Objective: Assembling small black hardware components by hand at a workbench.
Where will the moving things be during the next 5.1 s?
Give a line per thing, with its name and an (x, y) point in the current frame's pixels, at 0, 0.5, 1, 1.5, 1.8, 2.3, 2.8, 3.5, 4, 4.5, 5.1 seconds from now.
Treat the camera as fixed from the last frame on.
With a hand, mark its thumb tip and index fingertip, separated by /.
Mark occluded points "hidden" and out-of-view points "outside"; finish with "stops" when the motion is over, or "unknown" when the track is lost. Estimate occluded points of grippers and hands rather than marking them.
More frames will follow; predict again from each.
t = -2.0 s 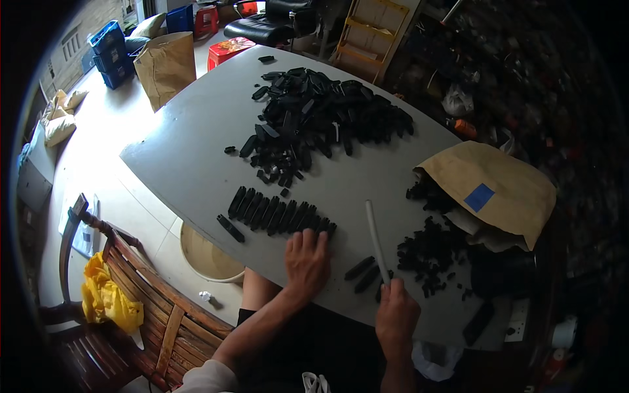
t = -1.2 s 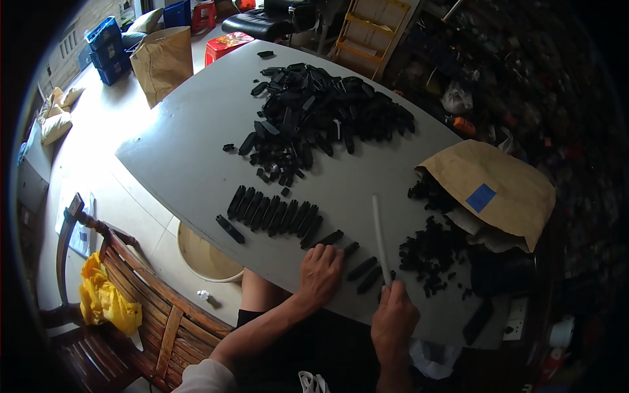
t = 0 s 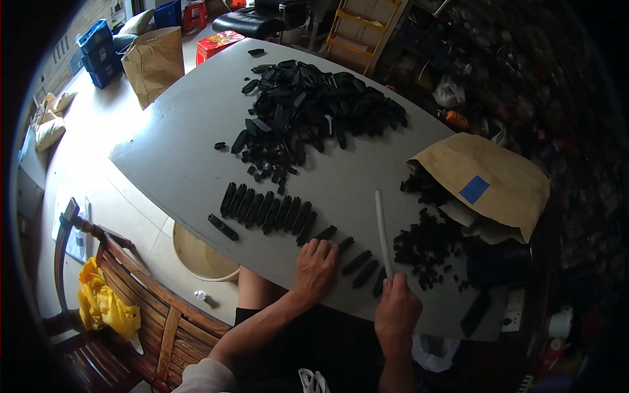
translucent white stick: (383, 234) (334, 207) (352, 194) (325, 213) (326, 213) (393, 236) (385, 238) (382, 234) (389, 249) (396, 260) (396, 260)
oblong black plastic part: (366, 274) (366, 274) (366, 274) (366, 274) (366, 274) (366, 274) (368, 272) (370, 271) (371, 271) (349, 278) hidden
oblong black plastic part: (379, 282) (379, 282) (379, 282) (379, 282) (379, 282) (379, 282) (379, 282) (379, 282) (383, 280) (357, 287) hidden
left hand: (333, 258)/(334, 252) (338, 260)/(338, 257) (337, 261)/(338, 257) (339, 261)/(338, 257) (337, 259)/(337, 253) (340, 258)/(338, 246) (354, 275)/(349, 270) (359, 273)/(353, 275) (367, 279)/(356, 268) (350, 294)/(338, 261) (202, 258)/(188, 241)
right hand: (385, 283)/(388, 286) (351, 246)/(359, 247) (365, 233)/(374, 238) (359, 245)/(364, 247) (353, 250)/(361, 251) (395, 271)/(402, 269) (380, 270)/(387, 266) (373, 254)/(374, 253) (387, 282)/(388, 276) (352, 300)/(357, 282) (328, 257)/(327, 247)

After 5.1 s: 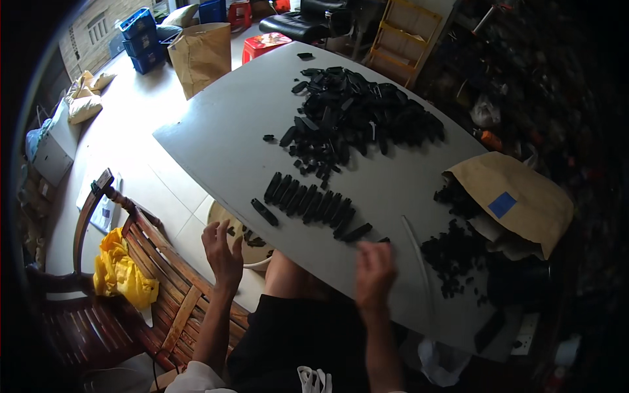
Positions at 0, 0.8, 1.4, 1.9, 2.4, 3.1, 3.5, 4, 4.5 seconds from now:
oblong black plastic part: (381, 243) (384, 252) (376, 263) (374, 267) (376, 274) (374, 277) (374, 279) (375, 272) (377, 272)
left hand: (238, 239)/(227, 220) (369, 260)/(373, 251) (375, 272)/(376, 264) (376, 272)/(377, 268) (372, 284)/(378, 274) (372, 283)/(376, 277) (374, 287)/(377, 278) (372, 281)/(376, 271) (364, 275)/(371, 264)
right hand: (362, 253)/(363, 242) (382, 260)/(386, 244) (380, 273)/(386, 268) (379, 277)/(385, 264) (388, 281)/(392, 276) (387, 287)/(387, 280) (385, 291)/(387, 283) (381, 283)/(385, 274) (386, 281)/(390, 272)

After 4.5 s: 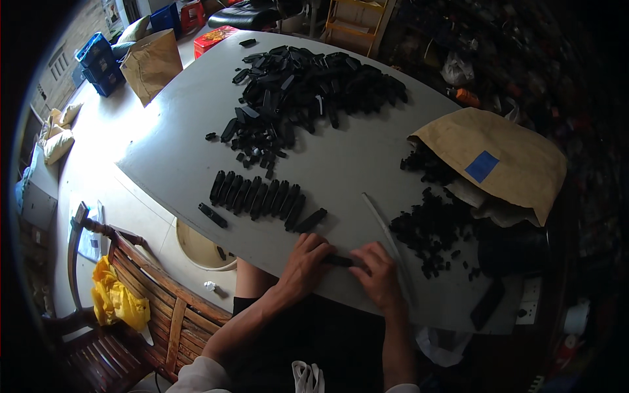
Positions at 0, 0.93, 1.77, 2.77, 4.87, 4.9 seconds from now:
translucent white stick: (393, 245) (356, 245) (385, 225) (348, 234) (347, 219) (354, 217)
oblong black plastic part: (340, 260) (344, 250) (350, 248) (351, 259) stops
oblong black plastic part: (312, 221) (312, 221) (312, 221) (325, 231) (331, 245) (331, 245)
oblong black plastic part: (295, 212) (295, 212) (295, 212) (295, 212) (325, 235) (324, 235)
left hand: (329, 265)/(333, 253) (338, 258)/(338, 248) (347, 258)/(346, 245) (321, 244)/(319, 232) (317, 246)/(315, 240) (318, 247)/(315, 240)
right hand: (355, 268)/(356, 258) (376, 287)/(379, 288) (398, 270)/(398, 274) (371, 274)/(373, 279) (366, 271)/(367, 274) (367, 272)/(368, 274)

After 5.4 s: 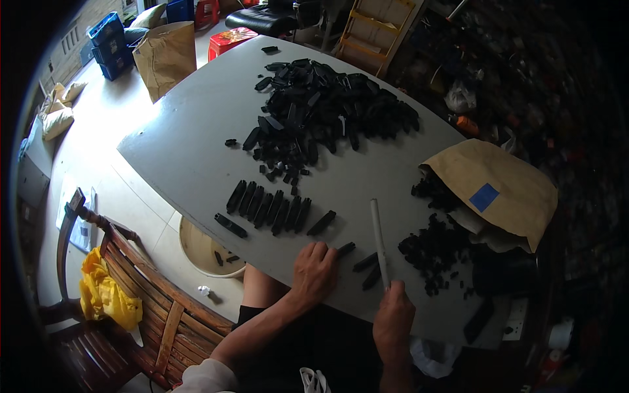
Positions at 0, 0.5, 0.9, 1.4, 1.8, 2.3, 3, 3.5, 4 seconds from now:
translucent white stick: (379, 243) (384, 237) (375, 243) (361, 246) (378, 233) (377, 233) (352, 239) (367, 226) (356, 238)
oblong black plastic part: (344, 252) (345, 252) (358, 262) (358, 262) (358, 262) hidden hidden hidden hidden
oblong black plastic part: (321, 223) (321, 223) (326, 221) (342, 248) (337, 246) (350, 251) hidden hidden hidden
oblong black plastic part: (302, 215) (302, 215) (302, 215) (302, 215) (302, 215) (302, 215) (326, 238) (326, 239) (342, 259)
left hand: (333, 261)/(332, 258) (334, 262)/(333, 257) (329, 241)/(329, 230) (328, 250)/(328, 239) (327, 257)/(327, 250) (339, 260)/(336, 255) (316, 247)/(317, 240) (320, 247)/(319, 242) (297, 230)/(298, 223)
right hand: (385, 290)/(386, 293) (392, 287)/(391, 290) (386, 290)/(385, 292) (377, 287)/(375, 294) (384, 285)/(384, 283) (387, 280)/(386, 283) (367, 280)/(368, 285) (379, 274)/(379, 277) (372, 283)/(372, 286)

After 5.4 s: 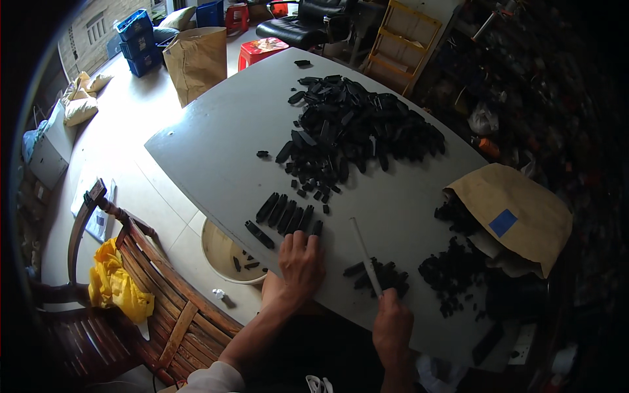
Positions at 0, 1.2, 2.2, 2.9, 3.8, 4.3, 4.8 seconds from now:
translucent white stick: (366, 256) (378, 247) (384, 222) (372, 242) (368, 224) (352, 243) (334, 246)
oblong black plastic part: (316, 231) (351, 261) (351, 261) hidden hidden hidden hidden
oblong black plastic part: (305, 219) (308, 213) (332, 245) (349, 259) (349, 259) hidden hidden
oblong black plastic part: (294, 222) (294, 222) (294, 222) (296, 217) (324, 245) (339, 259) hidden
oblong black plastic part: (286, 217) (286, 217) (286, 217) (286, 217) (286, 217) (299, 227) (319, 244)
left hand: (319, 252)/(315, 244) (311, 232)/(309, 217) (326, 258)/(324, 250) (315, 239)/(307, 230) (320, 257)/(317, 250) (295, 238)/(294, 224) (319, 255)/(315, 244)
right hand: (381, 297)/(383, 302) (391, 290)/(393, 296) (389, 277)/(385, 279) (387, 283)/(388, 289) (381, 270)/(384, 276) (371, 281)/(374, 287) (355, 285)/(356, 286)

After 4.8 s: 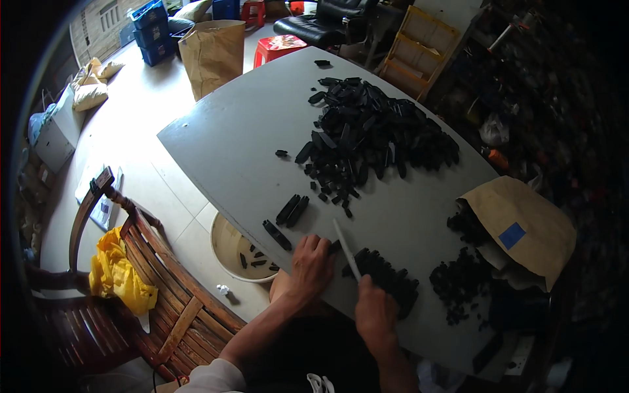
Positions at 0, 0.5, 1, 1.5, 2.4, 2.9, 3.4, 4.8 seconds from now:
translucent white stick: (347, 251) (378, 237) (360, 247) (379, 226) (355, 244) (342, 239) (358, 225) (343, 203)
oblong black plastic part: (334, 248) (348, 259) hidden hidden hidden hidden hidden hidden
oblong black plastic part: (297, 211) (302, 208) (331, 243) (331, 244) (339, 254) hidden hidden hidden
oblong black plastic part: (288, 209) (288, 209) (288, 209) (288, 209) (309, 222) (325, 238) (327, 236) (329, 249)
oblong black plastic part: (277, 235) (277, 235) (277, 235) (277, 235) (277, 235) (277, 235) (277, 235) (294, 236)
left hand: (331, 258)/(329, 247) (320, 237)/(316, 222) (326, 253)/(323, 243) (327, 254)/(323, 244) (302, 234)/(298, 225) (321, 252)/(318, 243) (321, 250)/(318, 241) (296, 249)/(295, 228)
right hand: (367, 290)/(367, 291) (392, 282)/(394, 288) (375, 283)/(379, 289) (389, 279)/(390, 280) (371, 278)/(374, 285) (365, 270)/(364, 272) (374, 267)/(378, 269) (365, 250)/(369, 259)

